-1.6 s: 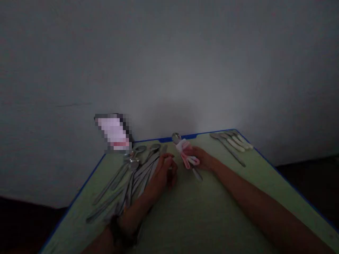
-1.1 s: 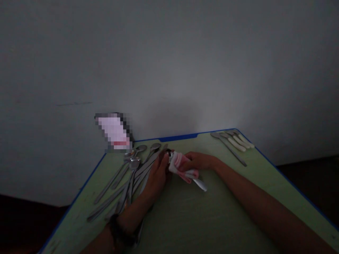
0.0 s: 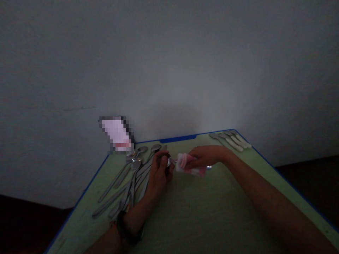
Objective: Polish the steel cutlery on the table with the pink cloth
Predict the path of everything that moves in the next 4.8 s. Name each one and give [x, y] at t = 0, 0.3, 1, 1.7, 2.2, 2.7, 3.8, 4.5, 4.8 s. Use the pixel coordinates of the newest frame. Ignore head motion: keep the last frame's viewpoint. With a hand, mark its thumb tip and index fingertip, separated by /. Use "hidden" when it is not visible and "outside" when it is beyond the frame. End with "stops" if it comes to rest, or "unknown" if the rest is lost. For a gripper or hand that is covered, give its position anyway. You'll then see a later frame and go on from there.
pink and white cloth: [190, 165] [200, 157] [194, 157] [191, 139] [188, 142] [183, 147] [191, 141] [185, 146] [194, 139]
round steel soup spoon: [185, 164] [182, 158] [176, 156] [171, 162] [177, 165] [180, 167] [184, 161] [182, 164] [186, 160]
left hand: [168, 156]/[167, 154] [165, 156]/[164, 153] [167, 155]/[169, 153] [173, 159]/[177, 168] [180, 162]/[182, 171] [184, 166]/[187, 172] [183, 170]/[188, 171] [184, 170]/[186, 171] [186, 173]/[189, 173]
right hand: [188, 169]/[194, 170] [200, 161]/[201, 163] [192, 162]/[195, 163] [195, 136]/[188, 140] [192, 140]/[185, 138] [184, 150]/[182, 149] [194, 136]/[188, 140] [186, 142]/[181, 149] [193, 136]/[189, 140]

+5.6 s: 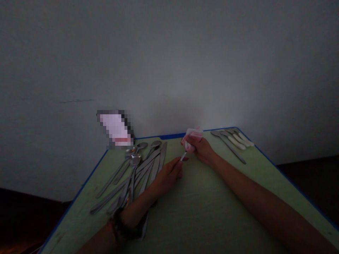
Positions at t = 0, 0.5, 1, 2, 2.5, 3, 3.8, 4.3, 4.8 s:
pink and white cloth: [192, 139] [196, 137] [188, 142] [183, 161] [185, 156] stops
round steel soup spoon: [183, 157] [185, 156] [179, 155] [179, 152] [203, 132] [230, 136] [230, 143] stops
left hand: [183, 162]/[187, 159] [183, 162]/[188, 159] [178, 158]/[183, 159] [179, 158]/[183, 162] [184, 165]/[187, 161] [186, 167]/[189, 164] stops
right hand: [188, 139]/[186, 142] [195, 133]/[192, 138] [189, 137]/[184, 143] [181, 147]/[180, 152] [201, 128]/[201, 133] [225, 133]/[224, 134] [222, 138]/[223, 137] unknown

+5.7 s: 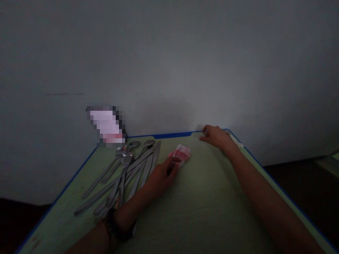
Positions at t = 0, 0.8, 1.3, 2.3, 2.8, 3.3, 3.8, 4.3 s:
pink and white cloth: [180, 155] [171, 163] [158, 183] [186, 154] [192, 149] [193, 140] [190, 143] [187, 146]
small long-handled steel spoon: [123, 177] [123, 177] [115, 179] [154, 164] [170, 159] [172, 159] [167, 157] [144, 160]
left hand: [179, 167]/[181, 163] [131, 167]/[123, 164] [126, 173]/[116, 180] [162, 162]/[166, 163] [171, 160]/[173, 157] [172, 161]/[171, 164] [168, 159]/[171, 158] [146, 159]/[147, 157]
right hand: [199, 139]/[202, 134] [171, 159]/[170, 152] [156, 178]/[148, 168] [189, 145]/[190, 148] [195, 143]/[196, 139] [195, 142]/[196, 136] [193, 146]/[193, 139] [191, 147]/[190, 141]

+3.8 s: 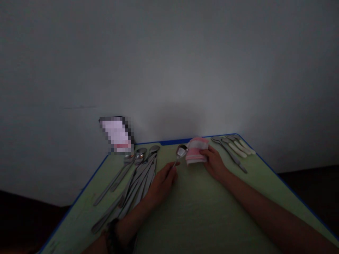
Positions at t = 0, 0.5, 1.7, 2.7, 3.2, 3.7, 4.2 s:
pink and white cloth: [197, 150] [194, 154] [193, 156] [196, 153] [197, 149] [198, 149] [195, 152]
small long-handled steel spoon: [174, 167] [151, 169] [156, 168] stops
oval steel spoon: [144, 165] [144, 165] [144, 165] [159, 169] [172, 170] [177, 168] [150, 154]
left hand: [175, 167]/[178, 165] [153, 168]/[154, 165] [149, 163]/[145, 165] [171, 166]/[174, 171] [175, 166]/[178, 171] [178, 167]/[184, 169] [155, 156]/[155, 158]

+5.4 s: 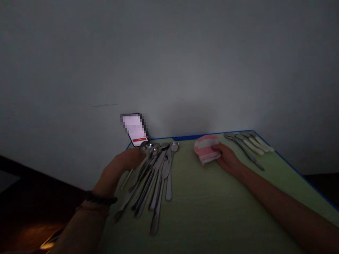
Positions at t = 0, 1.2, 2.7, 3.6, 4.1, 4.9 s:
pink and white cloth: [207, 149] [201, 161] [198, 153] [208, 150] [204, 157] [210, 146]
round steel soup spoon: [135, 165] [188, 174] [191, 168] [190, 168] [191, 169] [195, 163]
left hand: [146, 154]/[143, 159] [193, 170]/[193, 177] [195, 167]/[196, 173] [193, 165]/[195, 171] [194, 168]/[196, 174] [195, 168]/[197, 169]
right hand: [212, 148]/[211, 144] [201, 161]/[204, 147] [206, 149]/[202, 153] [216, 143]/[210, 145] [206, 154]/[200, 147] [216, 141]/[209, 137]

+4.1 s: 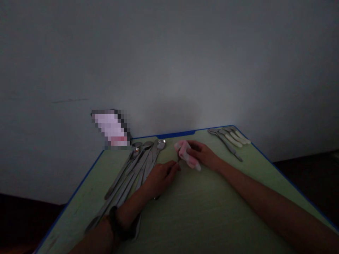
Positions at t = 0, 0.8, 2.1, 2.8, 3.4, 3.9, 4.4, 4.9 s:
pink and white cloth: [188, 155] [194, 143] [191, 143] [194, 145] [194, 148] [193, 148] [191, 149] [188, 149]
round steel soup spoon: [173, 167] [178, 161] [175, 156] [178, 160] [177, 159] stops
left hand: [178, 167]/[180, 172] [178, 166]/[181, 167] [174, 160]/[179, 164] [178, 165]/[181, 168] [177, 163]/[181, 166] [176, 162]/[180, 164] stops
right hand: [189, 152]/[183, 145] [199, 137]/[193, 134] [199, 135]/[190, 135] [201, 134]/[194, 137] [198, 136]/[191, 139] [201, 134]/[189, 139] unknown

